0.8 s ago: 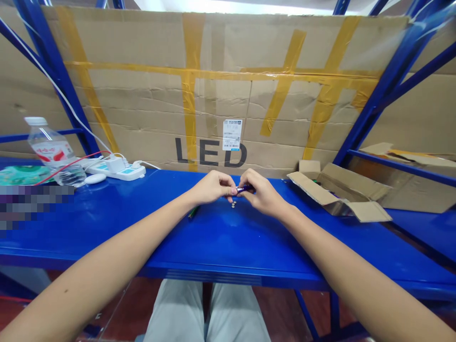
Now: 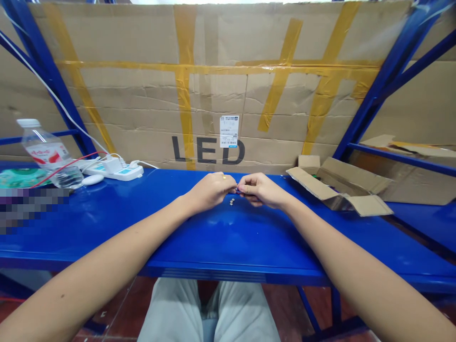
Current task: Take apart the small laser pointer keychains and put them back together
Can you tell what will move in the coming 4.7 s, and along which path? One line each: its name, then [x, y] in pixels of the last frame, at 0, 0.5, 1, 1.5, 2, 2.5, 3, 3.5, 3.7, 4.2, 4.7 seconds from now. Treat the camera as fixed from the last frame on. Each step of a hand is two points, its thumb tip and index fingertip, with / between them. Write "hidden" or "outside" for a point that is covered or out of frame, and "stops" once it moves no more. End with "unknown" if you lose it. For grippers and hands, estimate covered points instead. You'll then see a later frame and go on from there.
blue-purple laser pointer: [238, 190] [240, 192] [237, 188] [236, 187] [236, 180] [237, 183] [229, 176] [229, 174] [220, 168] [222, 174] [222, 175]
blue-purple keychain end cap: hidden hidden hidden hidden hidden hidden [252, 196] [249, 190] [244, 186] [232, 179] [231, 178]
left hand: [233, 187]/[235, 193] [232, 187]/[236, 193] [231, 186]/[232, 191] [230, 186]/[232, 191] [232, 181]/[237, 182] [241, 198]/[244, 178] [237, 190]/[231, 164] [236, 186]/[231, 162] [228, 178]/[222, 155] [230, 178]/[230, 171] [231, 179]/[229, 171]
right hand: [236, 188]/[242, 193] [235, 192]/[241, 194] [233, 192]/[239, 186] [234, 192]/[239, 187] [234, 185]/[239, 179] [233, 181]/[244, 176] [254, 190]/[256, 192] [251, 195]/[251, 194] [246, 186]/[248, 189] [235, 182]/[232, 179] [232, 186]/[224, 173]

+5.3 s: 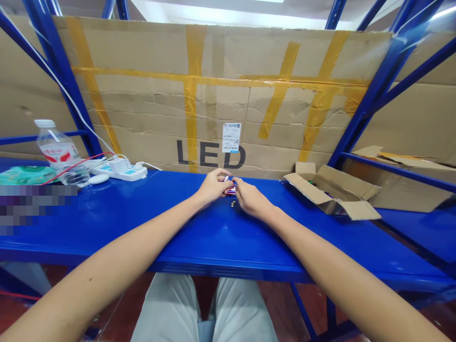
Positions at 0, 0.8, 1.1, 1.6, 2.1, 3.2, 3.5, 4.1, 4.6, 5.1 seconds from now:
blue-purple laser pointer: [228, 180] [231, 193] [230, 192] [234, 181] [236, 187] [244, 188] [245, 188] [241, 186] stops
left hand: [234, 183]/[233, 177] [235, 188]/[239, 182] [234, 186]/[237, 180] [232, 182]/[232, 179] [233, 180]/[232, 184] [214, 160]/[231, 171] [215, 161]/[232, 172] [219, 162]/[232, 176] [211, 159]/[230, 169] [213, 160]/[230, 170]
right hand: [236, 190]/[228, 182] [239, 183]/[235, 182] [239, 185]/[235, 183] [243, 183]/[239, 181] [235, 191]/[233, 189] [240, 186]/[239, 194] stops

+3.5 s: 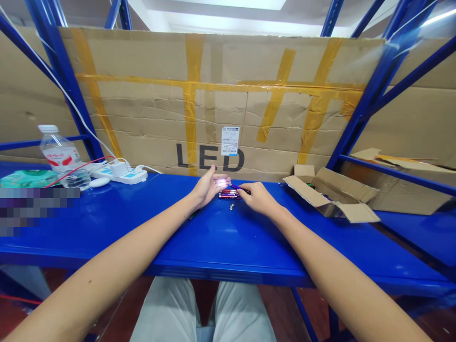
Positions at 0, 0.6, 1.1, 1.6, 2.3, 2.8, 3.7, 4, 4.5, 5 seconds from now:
blue-purple laser pointer: [243, 191] [240, 189] [240, 187] [239, 190] [240, 190] [241, 188] [240, 187] [235, 187] [233, 185] [231, 189]
left hand: [214, 165]/[230, 175] [218, 165]/[230, 179] [210, 162]/[228, 172] [212, 163]/[229, 173] [214, 164]/[231, 175] [213, 163]/[229, 175] [215, 164]/[230, 177] [231, 181]/[232, 182] [227, 185]/[231, 184] [225, 186]/[227, 187]
right hand: [238, 190]/[238, 199] [237, 190]/[239, 199] [238, 188]/[238, 196] [236, 189]/[237, 198] [238, 190]/[240, 200] [240, 188]/[236, 190] [239, 189]/[235, 191] [236, 190]/[229, 187] [241, 186]/[238, 184] [237, 186]/[234, 188]

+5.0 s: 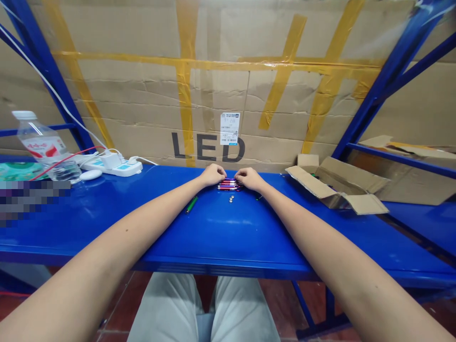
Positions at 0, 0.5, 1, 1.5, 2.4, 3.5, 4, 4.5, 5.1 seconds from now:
green laser pointer: [192, 204] [192, 204] [192, 203] [207, 199] [247, 179] [243, 186] [245, 178] [243, 182] [242, 183]
left hand: [225, 178]/[227, 178] [212, 175]/[213, 174] [199, 200]/[199, 199] [207, 202]/[211, 200] [239, 198]/[237, 194] [238, 182]/[235, 182] [241, 181]/[243, 179] [222, 198]/[228, 203] [239, 182]/[248, 183]
right hand: [237, 177]/[234, 179] [241, 172]/[236, 177] [209, 196]/[211, 200] [215, 219]/[215, 214] [241, 186]/[245, 183] [239, 194]/[241, 190] [242, 187]/[242, 183] [243, 190]/[241, 186] [238, 190]/[238, 186]

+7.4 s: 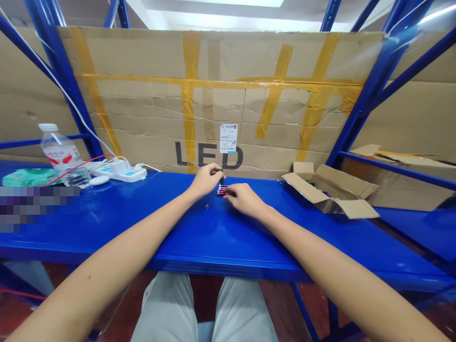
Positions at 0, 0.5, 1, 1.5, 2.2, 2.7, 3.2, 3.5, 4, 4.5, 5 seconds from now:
green laser pointer: [222, 178] [219, 173] [232, 185] [230, 185] [229, 188] [229, 187] [225, 184] [226, 186] [224, 186] [225, 183] [229, 181]
green keychain end cap: [255, 202] [255, 202] [255, 202] [255, 202] [255, 202] [255, 202] [251, 200] [247, 200] [233, 190] [233, 187] hidden
left hand: [223, 174]/[222, 175] [222, 172]/[222, 172] [233, 187]/[232, 187] [232, 185]/[232, 187] [232, 188]/[232, 190] [233, 186]/[232, 187] [233, 183]/[232, 188] [233, 185]/[233, 189] [233, 186]/[227, 194] [234, 183]/[227, 190] [234, 182]/[230, 189]
right hand: [224, 197]/[219, 197] [219, 200]/[217, 205] [237, 182]/[237, 183] [232, 183]/[237, 187] [231, 187]/[236, 191] [237, 183]/[237, 184] [252, 204]/[256, 205] [250, 207]/[252, 203] [234, 193]/[230, 192] [234, 190]/[228, 189] [234, 186]/[226, 180]

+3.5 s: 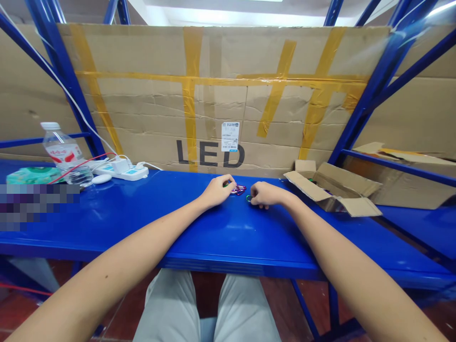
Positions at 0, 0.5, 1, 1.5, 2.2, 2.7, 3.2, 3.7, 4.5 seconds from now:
green laser pointer: [228, 184] [226, 184] [227, 182] [231, 180] [235, 184] [232, 189] [236, 182] [234, 186] [242, 183]
green keychain end cap: [249, 199] [236, 189] [235, 185] hidden hidden hidden hidden hidden hidden
left hand: [235, 183]/[235, 188] [235, 184]/[229, 192] [236, 181]/[229, 189] [236, 181]/[232, 187] [236, 181]/[231, 187] [238, 184]/[233, 188] [235, 181]/[233, 186] [232, 179]/[230, 188] [218, 162]/[232, 173]
right hand: [252, 206]/[254, 201] [236, 192]/[232, 191] [236, 189]/[230, 188] [237, 185]/[228, 179] [240, 184]/[234, 182] [239, 183]/[235, 182] [244, 182]/[239, 179] [238, 186]/[233, 186] [244, 183]/[241, 187]

